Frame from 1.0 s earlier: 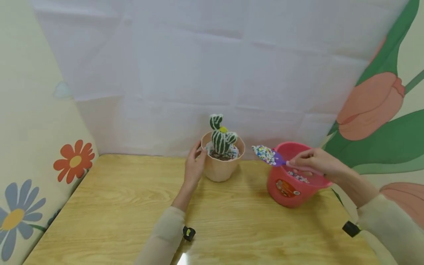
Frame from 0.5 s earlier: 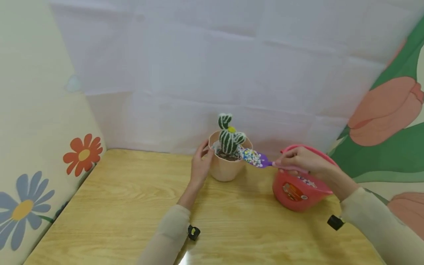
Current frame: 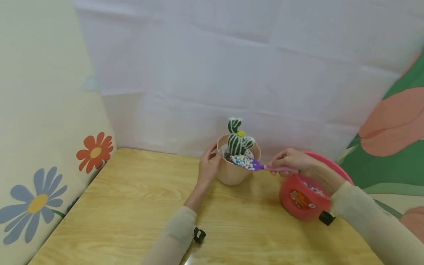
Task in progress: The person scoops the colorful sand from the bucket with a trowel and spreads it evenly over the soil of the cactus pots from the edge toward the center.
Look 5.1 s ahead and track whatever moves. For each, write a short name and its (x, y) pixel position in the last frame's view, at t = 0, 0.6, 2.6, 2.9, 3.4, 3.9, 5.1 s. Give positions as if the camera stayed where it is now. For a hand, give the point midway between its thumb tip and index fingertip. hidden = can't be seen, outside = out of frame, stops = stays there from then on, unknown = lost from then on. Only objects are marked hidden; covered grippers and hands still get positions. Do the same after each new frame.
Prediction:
purple trowel with pink handle: (259, 166) (252, 165) (266, 167) (288, 173) (318, 175) (334, 173) (330, 175)
left hand: (205, 147) (204, 145) (204, 144) (204, 143) (222, 148) (254, 168) (282, 174)
right hand: (254, 168) (246, 166) (262, 169) (282, 174) (308, 176) (323, 176) (321, 175)

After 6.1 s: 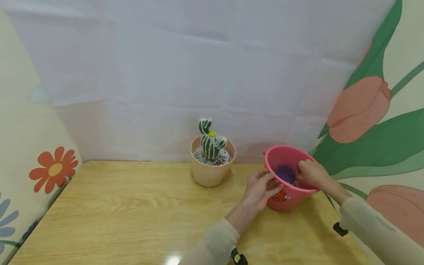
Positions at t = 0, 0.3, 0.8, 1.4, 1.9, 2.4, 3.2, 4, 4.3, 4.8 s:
purple trowel with pink handle: (290, 175) (288, 176) (286, 177) (294, 179) (299, 178) (300, 174) (301, 170) (289, 167) (281, 167) (264, 165)
left hand: (258, 171) (258, 171) (258, 171) (258, 171) (258, 171) (258, 172) (233, 168) (179, 154) (175, 155) (173, 154)
right hand: (286, 174) (283, 176) (279, 179) (287, 180) (291, 178) (294, 175) (294, 172) (281, 170) (276, 170) (258, 168)

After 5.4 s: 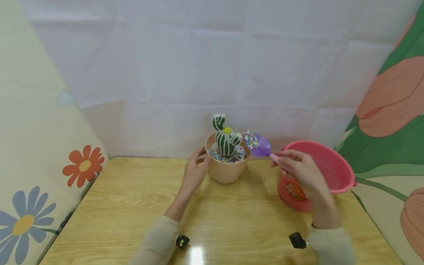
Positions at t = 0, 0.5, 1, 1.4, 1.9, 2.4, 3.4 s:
purple trowel with pink handle: (268, 153) (264, 143) (256, 144) (256, 143) (266, 142) (307, 148) hidden
right hand: (261, 155) (253, 146) (246, 147) (246, 146) (255, 144) (293, 151) unknown

